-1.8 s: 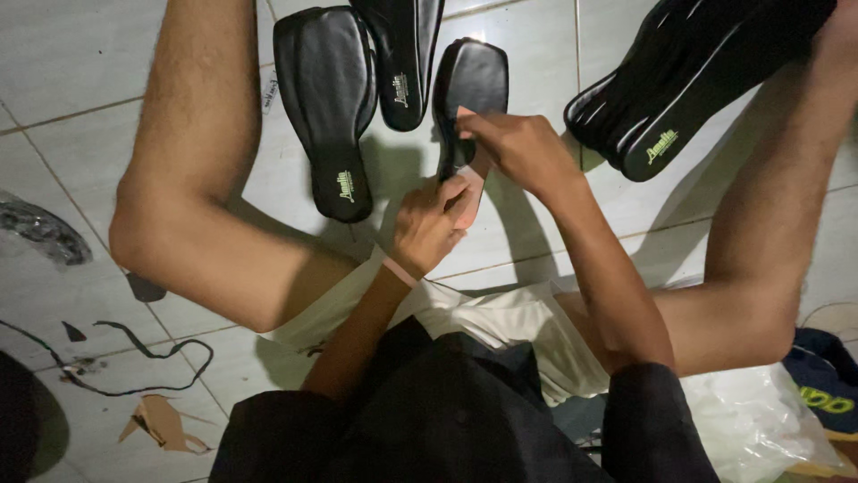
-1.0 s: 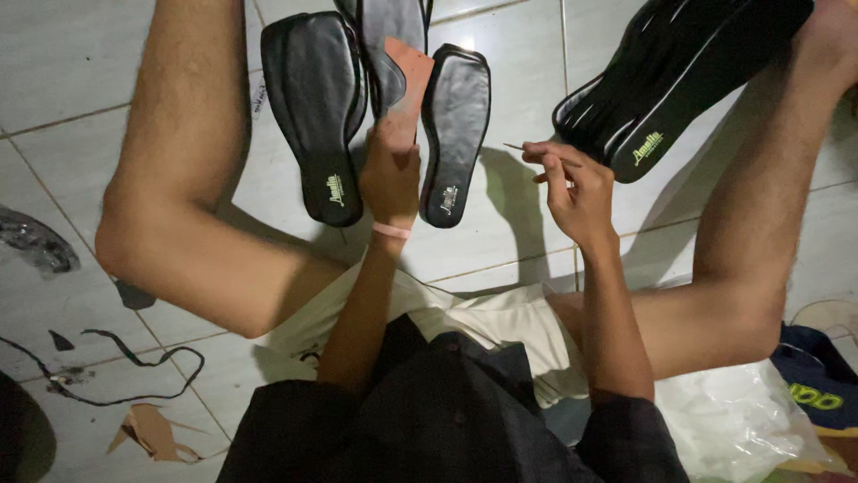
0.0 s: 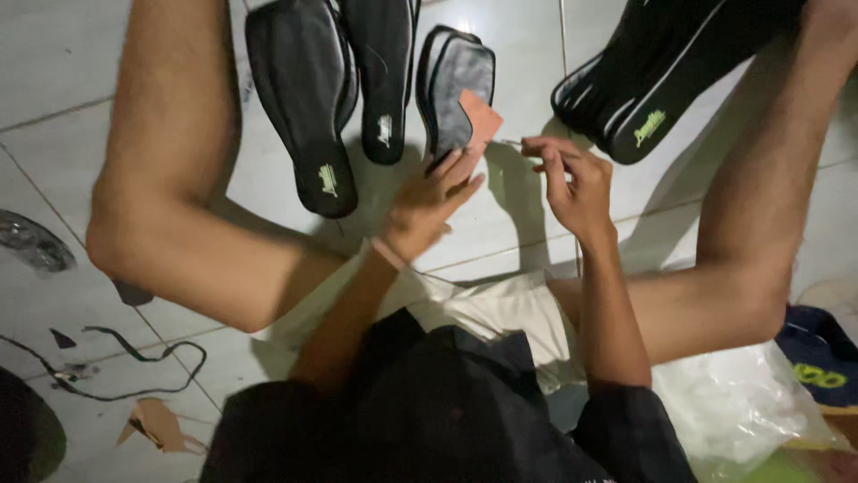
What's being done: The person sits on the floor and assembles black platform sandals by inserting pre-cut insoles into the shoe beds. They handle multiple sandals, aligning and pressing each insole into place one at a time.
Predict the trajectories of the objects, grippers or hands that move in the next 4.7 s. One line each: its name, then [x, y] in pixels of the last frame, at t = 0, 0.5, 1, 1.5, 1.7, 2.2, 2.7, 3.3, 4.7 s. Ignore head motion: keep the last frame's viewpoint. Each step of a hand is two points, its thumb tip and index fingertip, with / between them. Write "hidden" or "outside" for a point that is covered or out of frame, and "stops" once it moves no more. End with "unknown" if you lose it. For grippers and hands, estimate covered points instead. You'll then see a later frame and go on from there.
orange paper template: [473, 145] [459, 150] [461, 148] [461, 147] [460, 147] [463, 142] [461, 146] [447, 140] [494, 125]
thin marking pen: [523, 146] [530, 148] [528, 147] [508, 144] [507, 143] [469, 152] [463, 154] [534, 126] hidden
black insole with logo: [460, 118] [460, 118] [460, 118] [460, 118] [460, 118] [460, 118] [460, 118] [436, 102] [390, 53]
black insole with logo: hidden hidden hidden hidden hidden hidden hidden [470, 119] [502, 91]
left hand: [455, 214]/[472, 173] [441, 208]/[463, 176] [444, 221]/[464, 172] [447, 223]/[462, 171] [446, 223]/[461, 172] [445, 221]/[461, 171] [446, 219]/[463, 170] [444, 181]/[429, 148] [490, 161]/[459, 113]
right hand: [546, 144]/[531, 140] [537, 145]/[522, 143] [537, 144]/[522, 141] [522, 142]/[510, 142] [522, 142]/[510, 141] [478, 153]/[472, 144] [473, 154]/[466, 144] [558, 129]/[543, 124] [489, 157]/[499, 129]

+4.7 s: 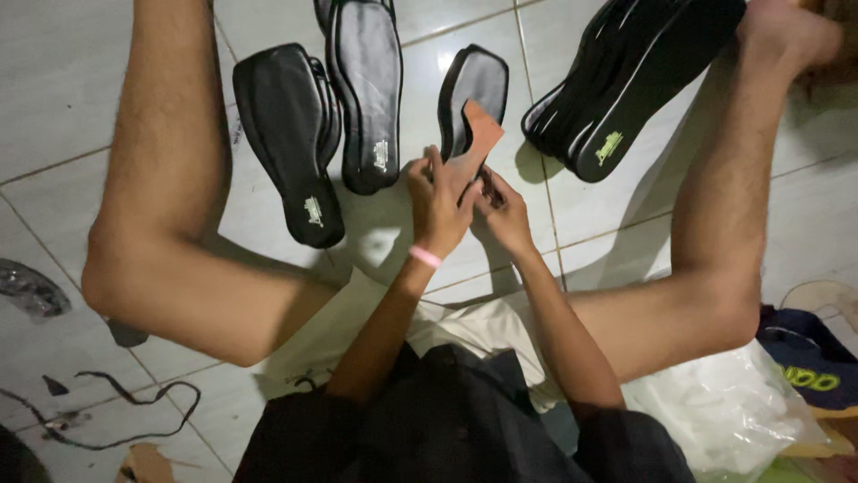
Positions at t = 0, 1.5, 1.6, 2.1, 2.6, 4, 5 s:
black insole with logo: [476, 123] [471, 127] [471, 127] [471, 127] [471, 127] [469, 119] [368, 97]
left hand: [470, 187]/[437, 145] [451, 224]/[469, 177] [451, 226]/[469, 176] [454, 230]/[469, 178] [453, 227]/[471, 178] [459, 194]/[445, 166] [451, 217]/[445, 165]
right hand: [468, 184]/[476, 157] [466, 194]/[484, 148] [466, 193]/[485, 146] [466, 192]/[482, 146] [508, 167]/[501, 156] [539, 153]/[524, 147] [478, 179]/[495, 154]

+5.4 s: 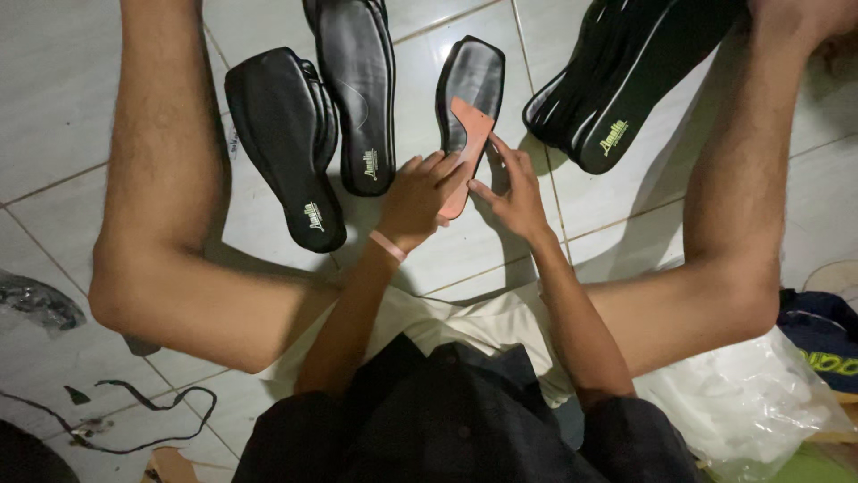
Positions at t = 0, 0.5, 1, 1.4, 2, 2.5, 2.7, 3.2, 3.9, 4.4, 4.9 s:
orange paper template: [466, 154] [468, 156] [468, 157] [469, 156] [469, 152] [470, 153] [463, 170] [441, 120] [464, 157] stops
thin marking pen: hidden hidden hidden [514, 151] [472, 160] [483, 148] [491, 146] [513, 140] hidden hidden hidden
black insole with logo: [468, 118] [468, 118] [468, 118] [468, 118] [468, 118] [468, 118] [468, 118] [445, 94] [335, 95] stops
left hand: [448, 218]/[467, 166] [447, 219]/[465, 170] [448, 222]/[467, 177] [449, 218]/[466, 177] [448, 222]/[461, 185] [444, 217]/[458, 184] [456, 222]/[460, 188] [408, 165]/[397, 154] [451, 224]/[429, 172] [450, 218]/[462, 169] [446, 213]/[461, 171]
right hand: [468, 185]/[492, 131] [467, 194]/[489, 138] [466, 196]/[489, 141] [520, 156]/[512, 147] [487, 161]/[477, 154] [493, 155]/[481, 146] [480, 129]/[468, 113] [544, 147]/[527, 141] [464, 180]/[495, 132] [457, 181]/[489, 120] [456, 187]/[487, 129]

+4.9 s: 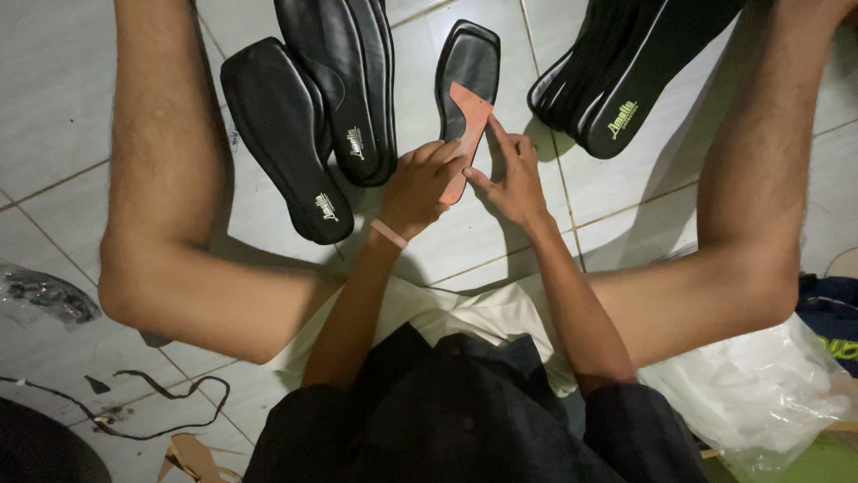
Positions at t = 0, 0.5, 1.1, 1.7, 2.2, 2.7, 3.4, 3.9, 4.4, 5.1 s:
orange paper template: [468, 138] [469, 140] [471, 132] [465, 131] [433, 82] [455, 131] [460, 141] stops
thin marking pen: hidden [502, 133] [467, 145] [507, 130] [516, 132] hidden hidden hidden hidden [494, 126]
black insole with logo: [465, 107] [465, 107] [465, 107] [466, 100] [392, 60] [400, 79] stops
left hand: [450, 201]/[464, 158] [446, 190]/[465, 160] [449, 192]/[459, 164] [461, 173]/[443, 149] [414, 143]/[414, 140] [434, 193]/[436, 132] [452, 206]/[453, 142] [451, 205]/[456, 142] [453, 209]/[459, 153] [453, 188]/[457, 166]
right hand: [460, 174]/[490, 113] [513, 136]/[503, 130] [482, 153]/[472, 141] [530, 133]/[514, 128] [547, 134]/[531, 137] [459, 167]/[481, 112] [464, 196]/[473, 127] [461, 205]/[471, 131] [463, 206]/[474, 134] [509, 126]/[498, 119]

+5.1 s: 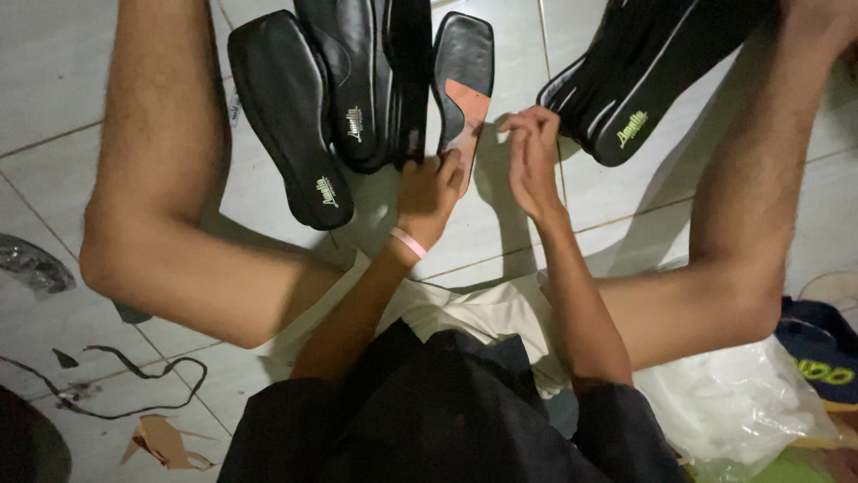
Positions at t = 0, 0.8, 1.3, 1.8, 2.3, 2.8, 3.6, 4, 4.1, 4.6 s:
orange paper template: [465, 134] [466, 131] [466, 126] [477, 46] [666, 171] [652, 158] [519, 181] [447, 92] [411, 78] [549, 184]
thin marking pen: [500, 125] [477, 128] [505, 146] [646, 197] hidden hidden hidden hidden hidden hidden
black insole with logo: [341, 68] [341, 68] [341, 68] [341, 68] [341, 68] [341, 68] [341, 68] [341, 68] [320, 27] [242, 13]
black insole with logo: [461, 101] [461, 101] [468, 90] [410, 53] [410, 53] [410, 53] [410, 53] [417, 38] [396, 17] [345, 24]
black insole with logo: hidden hidden hidden [459, 62] [459, 62] [459, 62] [459, 62] [443, 19] outside [379, 11]
black insole with tan underside: hidden hidden hidden hidden hidden hidden [540, 12] outside outside outside
stack of black insoles: [286, 118] [286, 118] [286, 118] [286, 118] [286, 118] [286, 118] [297, 115] [205, 107] [229, 115] [465, 116]
large stack of black insoles: [645, 70] [645, 70] [645, 70] [645, 70] [693, 34] [687, 17] [664, 37] stops
left hand: [453, 184]/[459, 162] [452, 186]/[458, 158] [474, 168]/[443, 132] [471, 107]/[457, 81] [636, 132]/[621, 50] [632, 111]/[586, 16] [334, 148]/[276, 135] [294, 174]/[215, 140] [310, 188]/[251, 146] [479, 151]/[432, 113]
right hand: [515, 125]/[504, 118] [486, 133]/[476, 124] [535, 149]/[515, 143] [701, 204]/[681, 198] [663, 160]/[659, 151] [648, 150]/[649, 139] [526, 170]/[508, 167] [446, 57]/[444, 49] [409, 41]/[409, 31] [544, 175]/[544, 169]

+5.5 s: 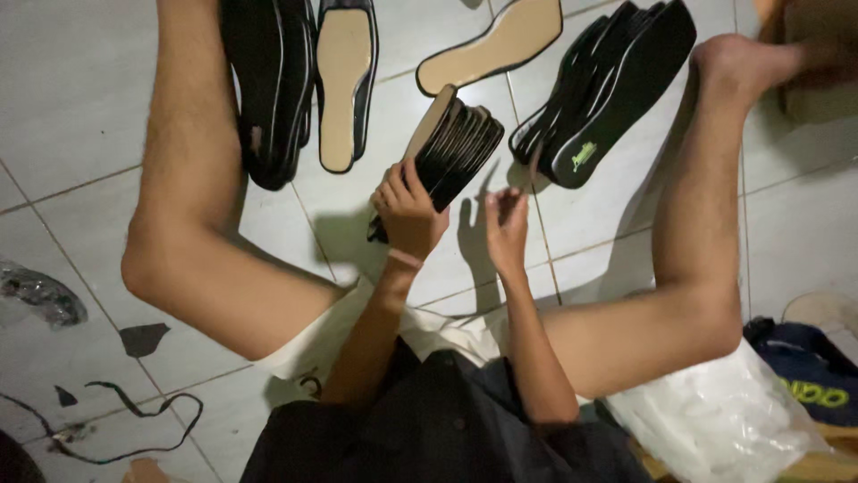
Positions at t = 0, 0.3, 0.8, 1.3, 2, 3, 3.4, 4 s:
orange paper template: [532, 172] [576, 204] [641, 215] [553, 197] [462, 182] [457, 198] [454, 201] [452, 204]
stack of black insoles: [440, 161] [444, 150] [454, 178] [416, 178] [445, 154] [462, 165] stops
left hand: [451, 185]/[407, 140] [470, 208]/[425, 143] [450, 200]/[431, 150] [420, 185]/[403, 142] [442, 164]/[399, 121] [449, 265]/[445, 191] [443, 268]/[444, 205] [434, 244]/[445, 228]
right hand: [489, 183]/[500, 179] [536, 184]/[546, 185] [592, 188]/[596, 181] [527, 210]/[521, 206] [463, 200]/[470, 189] [458, 247]/[473, 198] [458, 252]/[465, 205] [455, 254]/[462, 204]

